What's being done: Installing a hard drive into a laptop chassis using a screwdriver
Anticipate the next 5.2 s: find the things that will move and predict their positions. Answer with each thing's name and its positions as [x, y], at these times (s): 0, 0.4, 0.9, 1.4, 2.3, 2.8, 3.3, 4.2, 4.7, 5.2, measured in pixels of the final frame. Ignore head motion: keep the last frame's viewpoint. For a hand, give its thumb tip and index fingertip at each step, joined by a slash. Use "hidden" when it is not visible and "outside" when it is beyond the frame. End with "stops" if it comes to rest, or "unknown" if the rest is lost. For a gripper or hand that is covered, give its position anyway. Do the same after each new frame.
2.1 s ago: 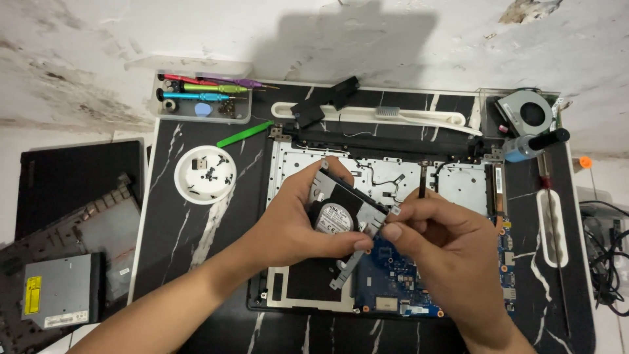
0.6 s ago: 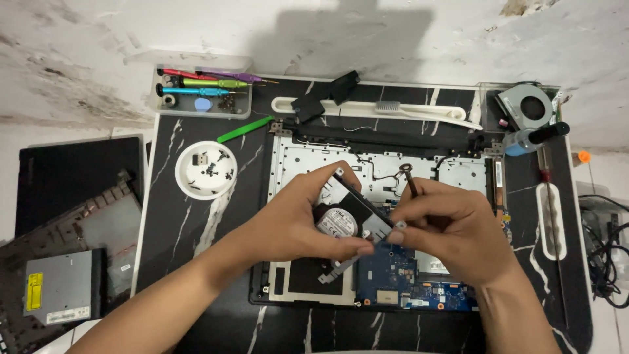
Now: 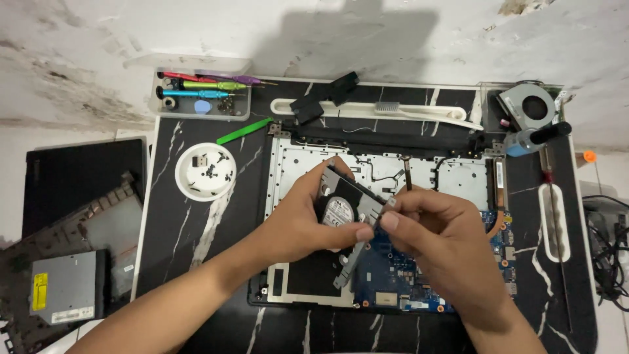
hard drive in metal caddy: [346, 216] [347, 226] stops
dark metal precision screwdriver: [409, 181] [413, 177] [425, 172] [489, 176] [473, 209] [468, 209] [456, 222] [448, 216] [445, 216] [450, 219]
left hand: [364, 234]/[351, 194] [365, 219]/[363, 195] [355, 204]/[361, 193] [356, 206]/[364, 192] [364, 214]/[368, 196] [363, 213]/[366, 195] [354, 190]/[362, 197] [352, 191]/[359, 195] [351, 190]/[360, 190] [356, 195]/[361, 194]
right hand: [388, 221]/[384, 221] [391, 211]/[384, 206] [415, 202]/[396, 188] [487, 171]/[546, 135] [447, 192]/[537, 219] [442, 198]/[530, 223] [438, 223]/[448, 203] [424, 214]/[518, 241] [424, 213]/[515, 238] [422, 221]/[536, 245]

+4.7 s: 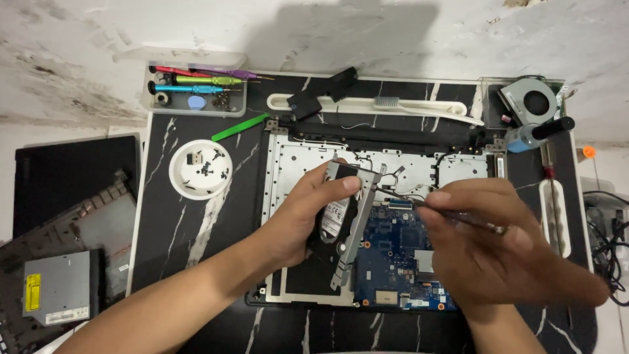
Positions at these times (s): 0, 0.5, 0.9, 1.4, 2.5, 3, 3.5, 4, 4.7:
hard drive in metal caddy: [343, 222] [345, 224] [346, 223] [344, 221] [344, 221] [342, 217] [343, 220] [329, 214] [335, 220]
dark metal precision screwdriver: [447, 212] [452, 215] [452, 216] [446, 208] [441, 212] [444, 204] [440, 205] [534, 199] [487, 227]
left hand: [350, 186]/[360, 186] [355, 192]/[360, 190] [355, 189]/[358, 192] [354, 185]/[358, 189] [355, 184]/[358, 183] [350, 183]/[357, 180] [353, 183]/[357, 187] [326, 158]/[341, 199] [333, 169]/[341, 192]
right hand: [425, 210]/[521, 235] [423, 218]/[544, 242] [424, 207]/[525, 240] [423, 198]/[516, 230] [419, 208]/[507, 231] [420, 201]/[523, 225] [414, 199]/[462, 186] [550, 184]/[625, 181] [445, 220]/[568, 217]

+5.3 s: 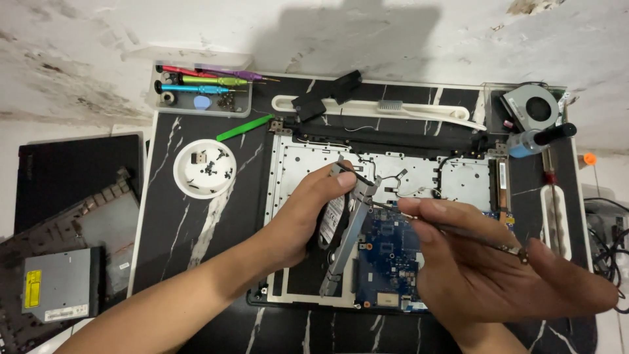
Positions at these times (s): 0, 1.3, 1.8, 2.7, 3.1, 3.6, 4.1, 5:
hard drive in metal caddy: [342, 224] [349, 223] [343, 210] [330, 197] [331, 199] [336, 205] stops
dark metal precision screwdriver: [454, 230] [452, 219] [525, 192] [523, 183] [479, 190] [460, 182] [457, 184] [454, 190]
left hand: [346, 176]/[356, 194] [355, 178]/[355, 186] [342, 165]/[351, 170] [306, 133]/[358, 129] [303, 132]/[351, 133] [311, 137]/[359, 140] [313, 136]/[360, 140] [315, 134]/[364, 143]
right hand: [426, 228]/[529, 246] [506, 231]/[436, 207] [527, 167]/[607, 187] [498, 169]/[596, 177] [461, 182]/[543, 197] [435, 178]/[517, 184] [439, 181]/[518, 193] [439, 181]/[524, 194]

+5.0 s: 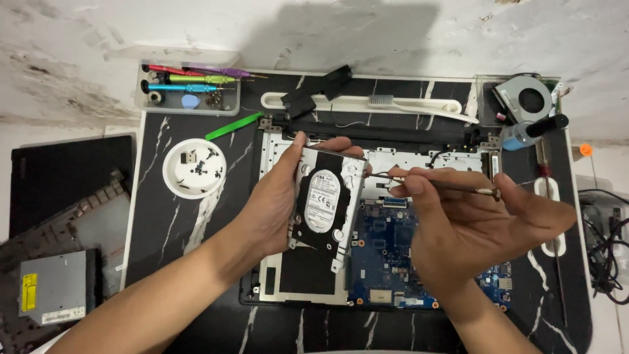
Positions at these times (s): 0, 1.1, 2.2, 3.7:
hard drive in metal caddy: [325, 203] [279, 190] [372, 189] [452, 151]
dark metal precision screwdriver: [436, 184] [425, 172] hidden hidden
left hand: [299, 133]/[350, 140] [275, 124]/[291, 170] [311, 173]/[314, 158] [150, 167]/[162, 157]
right hand: [423, 176]/[503, 185] [450, 150]/[455, 148] [419, 196]/[414, 179] [487, 225]/[483, 162]

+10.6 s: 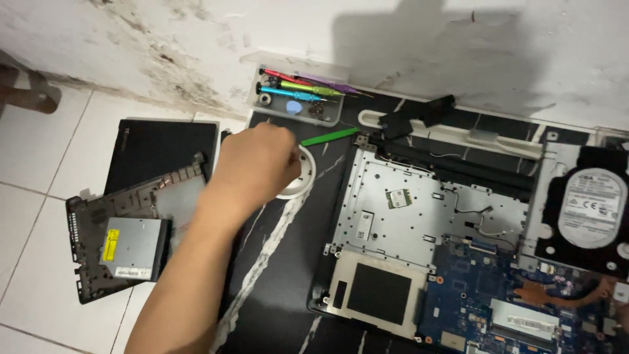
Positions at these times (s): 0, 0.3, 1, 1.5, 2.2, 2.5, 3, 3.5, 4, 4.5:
hard drive in metal caddy: hidden hidden [474, 214] [487, 229] [479, 229] [471, 220] [460, 208] [466, 208] [463, 211] [466, 216]
dark metal precision screwdriver: hidden hidden hidden hidden [582, 226] outside [514, 246] [516, 243] [511, 247] [505, 251]
left hand: [286, 161]/[283, 165] [296, 156]/[299, 156] [465, 211]/[470, 210] [477, 223]/[480, 229] [463, 224]/[458, 202] [451, 204]/[452, 179] [445, 197]/[455, 165] [464, 235]/[455, 163] [462, 241]/[454, 160] [461, 243]/[454, 168]

